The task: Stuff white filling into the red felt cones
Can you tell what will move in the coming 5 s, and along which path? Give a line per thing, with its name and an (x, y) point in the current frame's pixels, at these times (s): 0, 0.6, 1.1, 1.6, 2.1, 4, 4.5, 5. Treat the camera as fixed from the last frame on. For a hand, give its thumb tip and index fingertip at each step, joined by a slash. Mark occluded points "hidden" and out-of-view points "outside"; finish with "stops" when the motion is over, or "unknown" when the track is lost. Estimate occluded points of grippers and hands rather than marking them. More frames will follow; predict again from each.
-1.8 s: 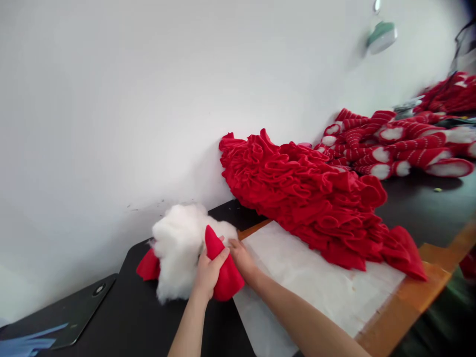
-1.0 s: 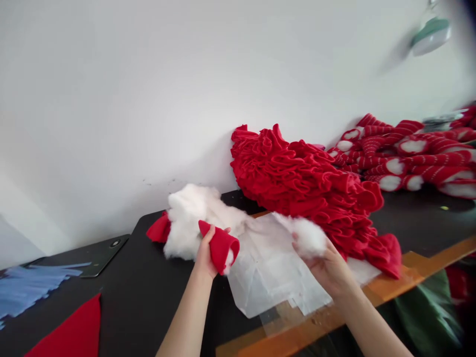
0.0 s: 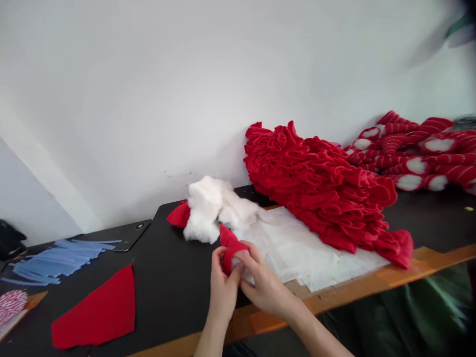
red felt cone: (232, 250) (240, 265) (242, 267) (243, 268) (236, 264) (201, 258) (216, 261) (211, 267)
wad of white filling: (244, 268) (251, 276) (248, 275) (251, 278) (245, 290) (226, 263) (228, 273) (231, 272)
left hand: (241, 263)/(229, 251) (240, 273)/(235, 263) (237, 275)/(235, 262) (240, 268)/(238, 260) (230, 274)/(231, 272) (207, 251)/(203, 250) (210, 254)/(219, 250) (219, 264)/(212, 256)
right hand: (249, 277)/(234, 256) (253, 261)/(244, 250) (253, 266)/(241, 254) (244, 267)/(239, 254) (250, 270)/(243, 264) (232, 252)/(233, 257) (230, 263)/(222, 251) (239, 264)/(234, 260)

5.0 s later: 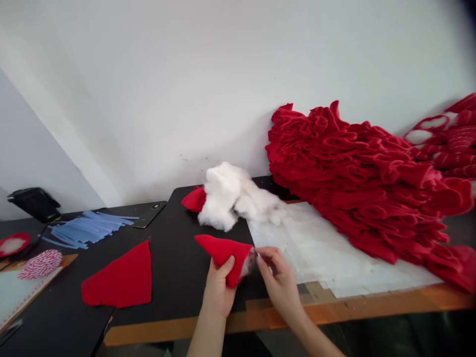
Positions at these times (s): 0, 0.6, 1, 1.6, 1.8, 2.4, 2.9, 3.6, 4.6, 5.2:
red felt cone: (227, 255) (238, 265) (237, 272) (242, 278) (246, 278) (248, 273) (249, 281) (229, 262) (245, 266) (247, 259)
wad of white filling: (248, 263) hidden hidden hidden hidden hidden hidden (245, 273) hidden hidden
left hand: (236, 254)/(227, 244) (223, 246)/(234, 247) (226, 252)/(233, 246) (252, 275)/(247, 260) (257, 280)/(252, 265) (255, 273)/(251, 259) (247, 270)/(241, 250) (230, 252)/(239, 253) (241, 256)/(253, 255) (262, 262)/(260, 255)
right hand: (258, 256)/(252, 251) (249, 269)/(247, 262) (242, 304)/(233, 284) (239, 308)/(241, 321) (237, 308)/(244, 324) (247, 300)/(247, 327) (243, 314)/(248, 324) (251, 281)/(242, 267) (259, 274)/(253, 266) (268, 280)/(261, 256)

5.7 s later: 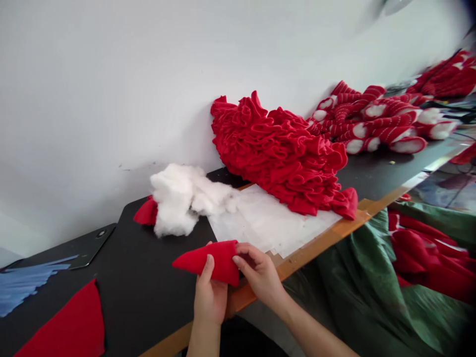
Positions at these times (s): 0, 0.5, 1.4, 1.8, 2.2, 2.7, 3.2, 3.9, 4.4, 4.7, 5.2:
red felt cone: (212, 262) (210, 266) (204, 264) (207, 266) (215, 264) (203, 265) (207, 263) (215, 263) (209, 267) (196, 267) (200, 267)
left hand: (212, 254)/(214, 244) (216, 261)/(215, 252) (198, 259)/(209, 250) (196, 258)/(207, 251) (208, 255)/(209, 252) (201, 259)/(203, 251) (198, 257)/(202, 250) (215, 265)/(215, 253) (195, 258)/(204, 251) (200, 257)/(202, 251) (212, 263)/(208, 256)
right hand: (237, 254)/(234, 253) (230, 255)/(224, 264) (228, 270)/(216, 267) (226, 275)/(209, 259) (219, 263)/(215, 259) (212, 269)/(206, 258) (211, 271)/(205, 264) (212, 273)/(208, 262) (215, 274)/(207, 256) (220, 272)/(209, 258) (223, 264)/(211, 252)

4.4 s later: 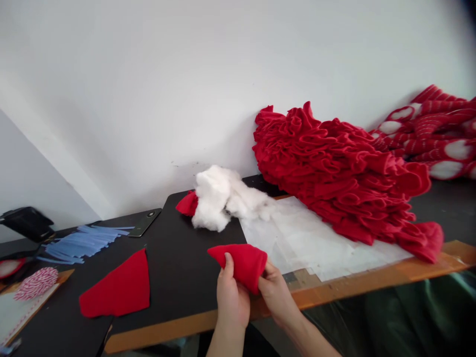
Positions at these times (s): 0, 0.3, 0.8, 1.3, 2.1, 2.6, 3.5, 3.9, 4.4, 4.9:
red felt cone: (242, 264) (231, 260) (234, 261) (238, 263) (241, 269) (242, 266) (213, 252) (238, 242) (252, 233) (247, 234)
wad of white filling: hidden hidden hidden (259, 263) hidden hidden (219, 253) (243, 247) (257, 236) hidden
wisp of white filling: hidden hidden hidden hidden hidden hidden (265, 208) (255, 216) (281, 209) (255, 250)
left hand: (229, 252)/(238, 249) (235, 252)/(236, 248) (245, 261)/(241, 254) (237, 260)/(250, 257) (242, 262)/(233, 253) (248, 260)/(239, 254) (193, 243)/(206, 237) (226, 224)/(241, 223) (242, 215)/(252, 218) (243, 222)/(258, 227)
right hand: (247, 272)/(241, 254) (252, 272)/(243, 255) (257, 265)/(246, 251) (258, 279)/(259, 278) (272, 271)/(260, 261) (270, 271)/(264, 256) (259, 213)/(259, 213) (260, 221)/(259, 223) (284, 206)/(279, 209) (256, 248)/(243, 236)

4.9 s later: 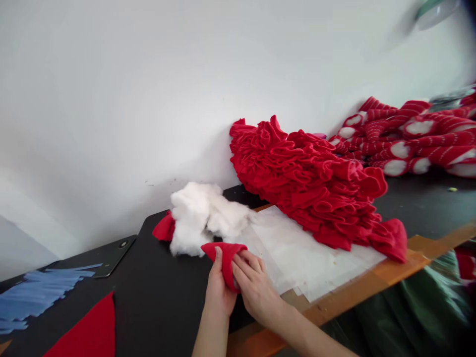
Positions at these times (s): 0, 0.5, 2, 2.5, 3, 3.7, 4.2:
red felt cone: (227, 260) (230, 268) (323, 295) hidden hidden hidden hidden
small tuft of white filling: hidden hidden (233, 257) (234, 262) (235, 268) (249, 248) (244, 248)
left hand: (222, 247)/(238, 249) (220, 250)/(235, 250) (239, 256)/(233, 250) unknown
right hand: (238, 276)/(223, 263) (251, 275)/(233, 263) (364, 297)/(340, 288) unknown

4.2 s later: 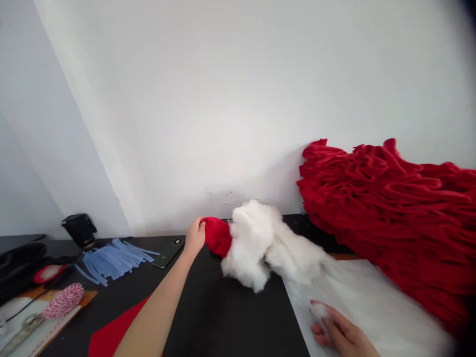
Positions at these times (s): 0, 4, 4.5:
red felt cone: (216, 236) outside (291, 299)
left hand: (207, 220)/(208, 221) (275, 328)/(279, 336) (301, 262)/(300, 256)
right hand: (317, 313)/(310, 303) outside (299, 271)/(291, 267)

